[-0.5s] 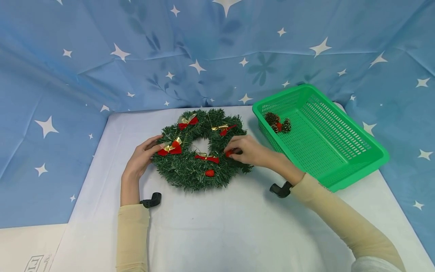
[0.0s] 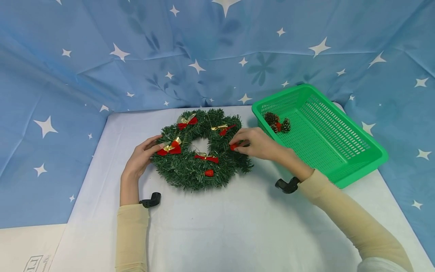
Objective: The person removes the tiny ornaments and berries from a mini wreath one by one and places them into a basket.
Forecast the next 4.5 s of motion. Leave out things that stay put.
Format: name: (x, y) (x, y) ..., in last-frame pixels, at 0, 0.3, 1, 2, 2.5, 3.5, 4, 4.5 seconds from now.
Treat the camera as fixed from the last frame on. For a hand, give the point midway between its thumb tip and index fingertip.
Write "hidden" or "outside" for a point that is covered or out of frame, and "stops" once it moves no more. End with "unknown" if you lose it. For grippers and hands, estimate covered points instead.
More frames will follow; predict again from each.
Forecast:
small red ornament: (234, 147) (239, 142) (257, 129) (275, 127) (277, 130) (275, 127) hidden hidden
right hand: (236, 148) (242, 143) (261, 129) (279, 126) (280, 132) (281, 135) (279, 133) (277, 124)

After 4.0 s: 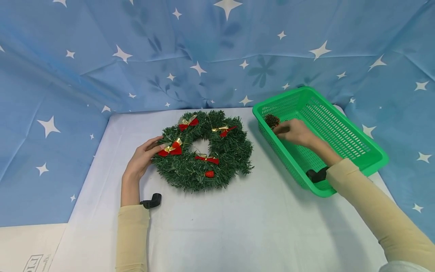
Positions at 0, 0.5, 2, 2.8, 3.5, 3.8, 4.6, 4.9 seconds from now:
right hand: (279, 134) (278, 126) (256, 136) (243, 148) (232, 157) (225, 163) (213, 175) (211, 177)

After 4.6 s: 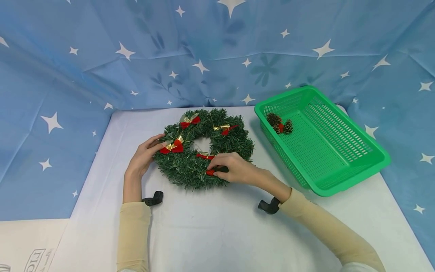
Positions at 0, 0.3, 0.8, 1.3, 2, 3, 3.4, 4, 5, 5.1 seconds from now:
small red ornament: (211, 172) (211, 173) (211, 173) (212, 170) (218, 162) (236, 148) (244, 140) (258, 128) (281, 119) (281, 120)
right hand: (214, 173) (212, 175) (212, 175) (212, 174) (219, 165) (238, 151) (246, 142) (259, 130) (283, 121) (284, 121)

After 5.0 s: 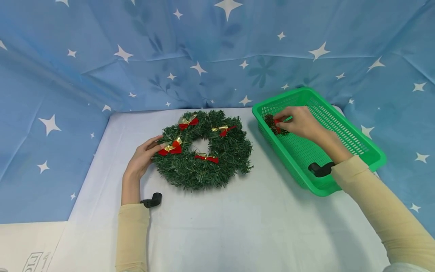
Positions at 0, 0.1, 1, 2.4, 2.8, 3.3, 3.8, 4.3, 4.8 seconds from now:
small red ornament: (278, 120) (279, 120) (279, 135) hidden (280, 140) stops
right hand: (280, 122) (282, 122) (281, 137) (281, 131) (279, 126) (277, 120) (271, 119) (265, 115) (259, 117)

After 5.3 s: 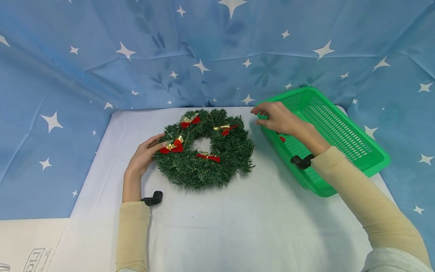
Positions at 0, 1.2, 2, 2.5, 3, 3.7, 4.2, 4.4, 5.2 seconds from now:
right hand: (257, 118) (234, 124) (216, 130) (209, 131) (200, 134) (186, 138) (179, 140) stops

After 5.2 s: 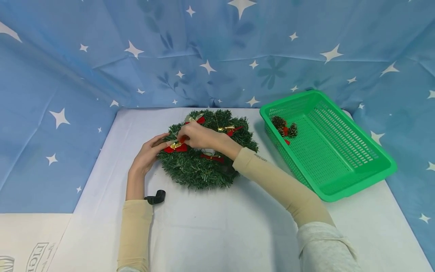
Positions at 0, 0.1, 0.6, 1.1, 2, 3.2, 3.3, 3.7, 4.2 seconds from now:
small red ornament: (183, 139) (184, 139) (196, 137) (213, 135) (237, 127) (274, 122) (276, 123) (282, 128) (284, 134)
right hand: (184, 142) (185, 142) (197, 140) (214, 137) (239, 128) (278, 123) (279, 123) (286, 128) (288, 135)

